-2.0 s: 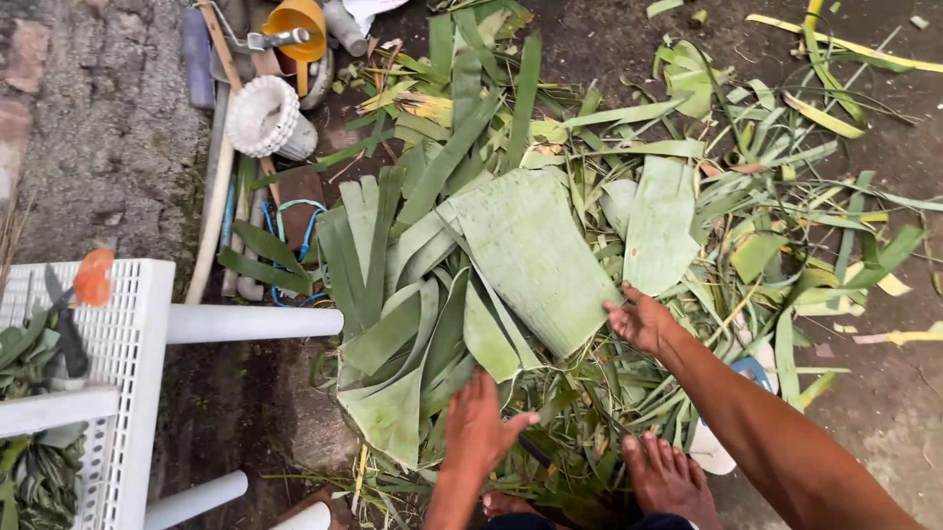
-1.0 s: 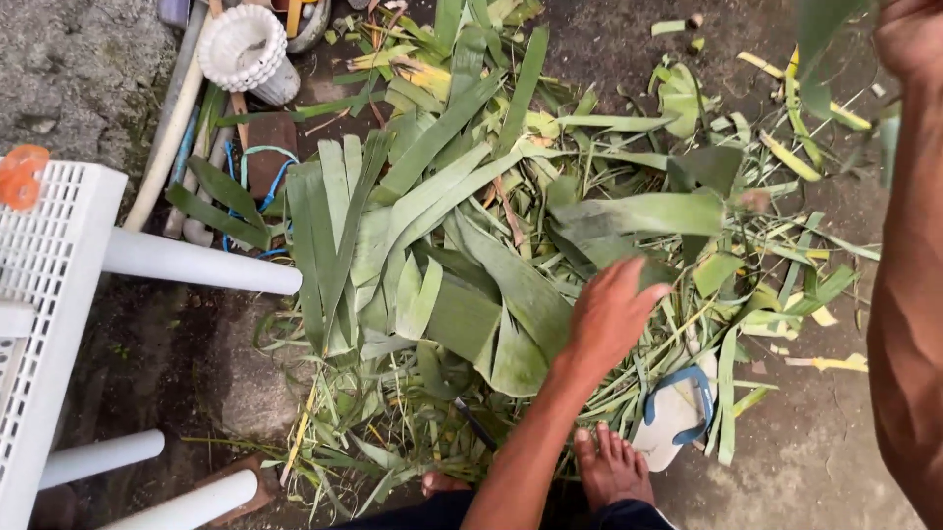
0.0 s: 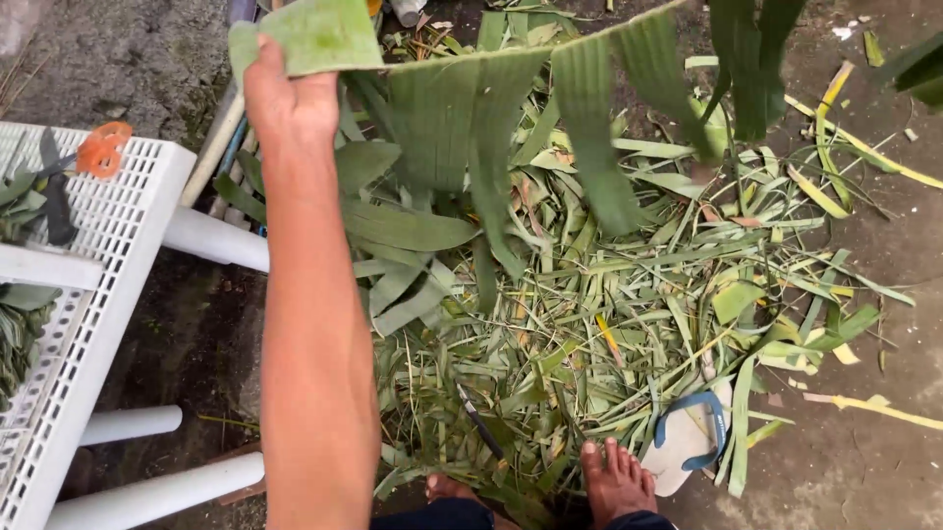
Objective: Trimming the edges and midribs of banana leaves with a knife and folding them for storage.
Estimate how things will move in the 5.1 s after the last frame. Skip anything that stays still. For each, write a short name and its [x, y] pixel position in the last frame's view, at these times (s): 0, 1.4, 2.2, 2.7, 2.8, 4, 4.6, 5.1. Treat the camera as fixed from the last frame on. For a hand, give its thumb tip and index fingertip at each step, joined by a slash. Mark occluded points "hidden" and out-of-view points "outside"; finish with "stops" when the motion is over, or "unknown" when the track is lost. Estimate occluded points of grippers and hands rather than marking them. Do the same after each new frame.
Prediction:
large split banana leaf: [567, 103] [552, 277] [550, 283] [563, 288] [559, 285] [531, 306] stops
left hand: [276, 44]/[273, 33] [521, 327]/[542, 327] [511, 346]/[521, 346] [519, 335]/[532, 337] [510, 341]/[524, 336] [519, 359]/[532, 386] [504, 380]/[529, 381] [511, 364]/[523, 341]
right hand: [586, 439]/[612, 434] [579, 320]/[554, 326] [603, 348]/[587, 365] [638, 314]/[607, 330] [651, 302]/[621, 316] [572, 331]/[571, 339] [568, 330]/[581, 357] [566, 345]/[573, 363]

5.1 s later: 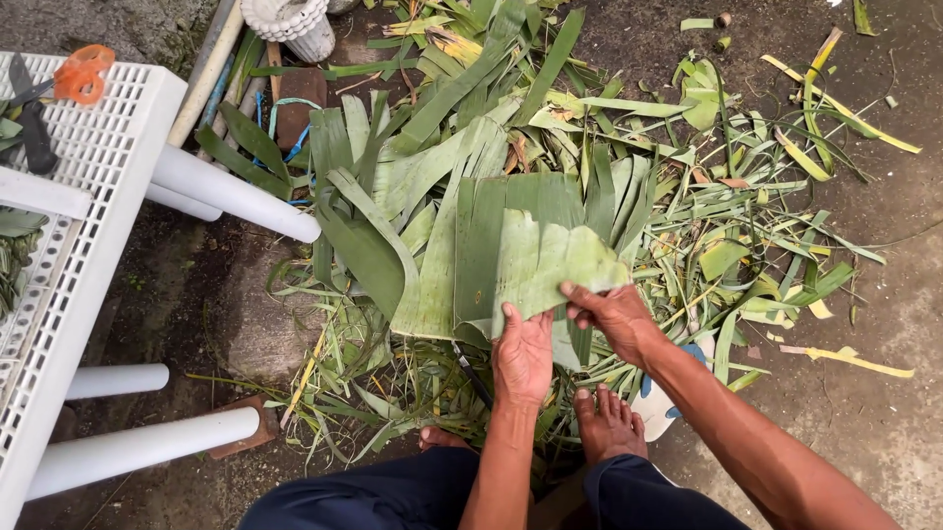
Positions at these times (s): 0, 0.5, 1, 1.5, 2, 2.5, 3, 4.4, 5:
left hand: [508, 308]/[520, 286] [508, 312]/[515, 295] [518, 310]/[523, 294] [520, 315]/[517, 299] [521, 309]/[522, 293] [522, 309]/[526, 291] [517, 308]/[526, 291] [543, 307]/[547, 298] [559, 311]/[551, 300]
right hand: [562, 288]/[568, 307] [602, 254]/[608, 234] [598, 270]/[607, 242] [594, 286]/[604, 254] [598, 288]/[609, 261] [579, 283]/[590, 260] [613, 277]/[629, 260] [581, 294]/[585, 285] [594, 271]/[599, 280]

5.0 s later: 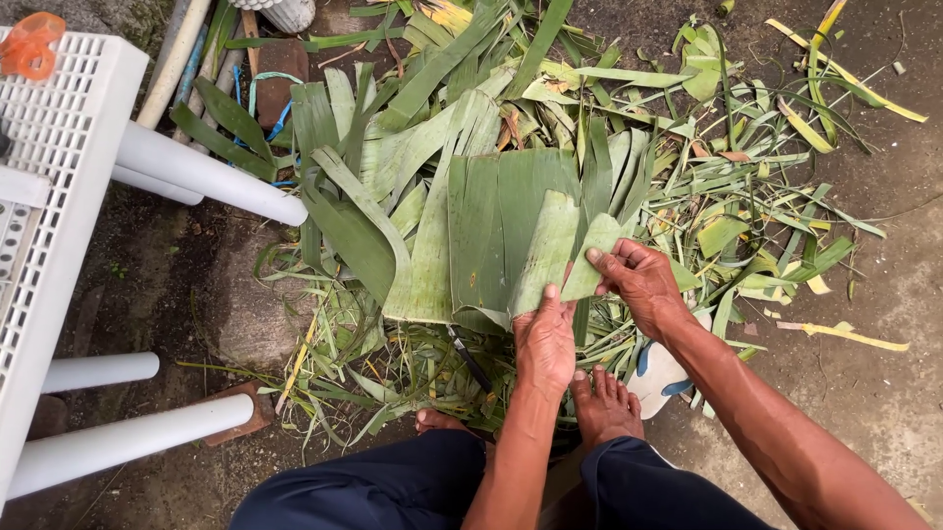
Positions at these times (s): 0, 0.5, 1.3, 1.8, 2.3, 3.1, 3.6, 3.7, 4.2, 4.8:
left hand: [555, 293]/[547, 282] [556, 287]/[542, 273] [569, 292]/[543, 273] [564, 295]/[556, 291] [555, 287]/[562, 280] [563, 288]/[567, 294] [551, 288]/[558, 287] [549, 292]/[551, 287] [549, 294]/[536, 282] [554, 289]/[540, 274]
right hand: [592, 253]/[597, 262] [581, 269]/[583, 275] [581, 283]/[588, 291] [580, 282]/[588, 295] [744, 213]/[727, 215] [582, 267]/[581, 267] [584, 263]/[583, 263] [583, 267]/[584, 266] [584, 274]/[580, 268] [586, 280]/[582, 273]

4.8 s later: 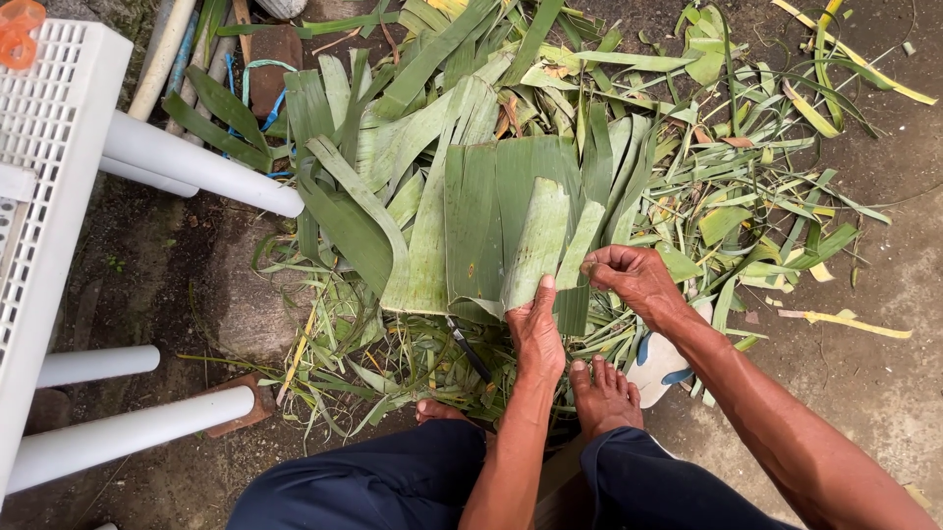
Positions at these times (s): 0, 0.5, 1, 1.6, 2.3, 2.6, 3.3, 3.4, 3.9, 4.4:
left hand: [555, 281]/[541, 266] [564, 283]/[546, 266] [568, 287]/[547, 269] [563, 289]/[545, 276] [555, 285]/[560, 283] [530, 282]/[548, 280] [544, 278]/[564, 280] [551, 280]/[568, 278] [533, 284]/[547, 275] [534, 281]/[545, 273]
right hand: [587, 272]/[583, 264] [587, 274]/[584, 266] [586, 278]/[582, 270] [591, 274]/[588, 274] [585, 258]/[574, 258] [578, 253]/[579, 257] [579, 251]/[583, 250] [568, 259]/[577, 263] [586, 260]/[599, 268] [586, 261]/[597, 267]

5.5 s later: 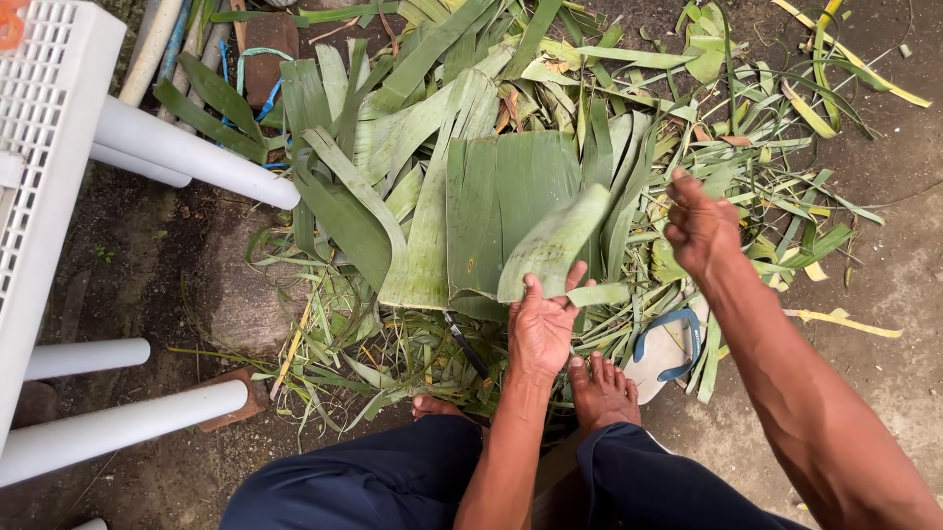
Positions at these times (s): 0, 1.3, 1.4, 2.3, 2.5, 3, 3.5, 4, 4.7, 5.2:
left hand: [528, 273]/[549, 259] [527, 279]/[542, 262] [529, 279]/[547, 263] [527, 272]/[546, 279] [518, 273]/[538, 266] [521, 271]/[540, 258] [531, 285]/[542, 277] [538, 291]/[544, 283] [533, 280]/[540, 268] [531, 275]/[550, 262]
right hand: [669, 175]/[672, 189] [603, 262]/[605, 253] [598, 269]/[598, 257] [583, 266]/[588, 269] [582, 266]/[591, 274] [582, 248]/[588, 270] [583, 264]/[596, 265] [588, 266]/[602, 271] [582, 265]/[592, 275] [616, 217]/[626, 219]

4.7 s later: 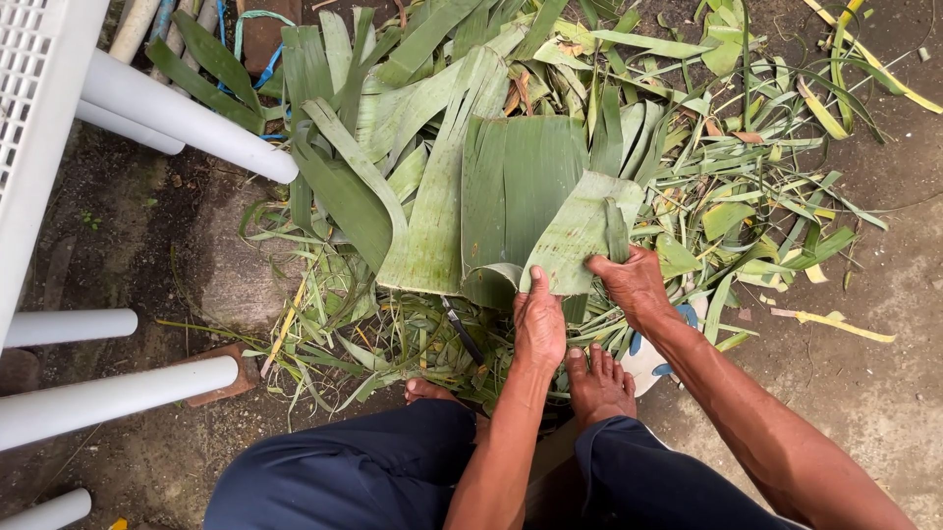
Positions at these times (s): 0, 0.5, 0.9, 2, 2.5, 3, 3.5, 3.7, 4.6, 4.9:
left hand: [537, 270]/[545, 258] [537, 265]/[557, 252] [513, 262]/[536, 241] [531, 267]/[545, 256] [529, 269]/[542, 261] [521, 266]/[536, 261] [536, 266]/[550, 262] [550, 267]/[564, 266] [558, 275]/[566, 277] [555, 277]/[563, 278]
right hand: [588, 258]/[598, 268] [627, 210]/[637, 212] [675, 191]/[639, 221] [604, 252]/[598, 243] [608, 238]/[614, 270] [607, 241]/[604, 280] [590, 258]/[591, 269] [587, 264]/[601, 274] [596, 270]/[605, 276] [595, 266]/[601, 275]

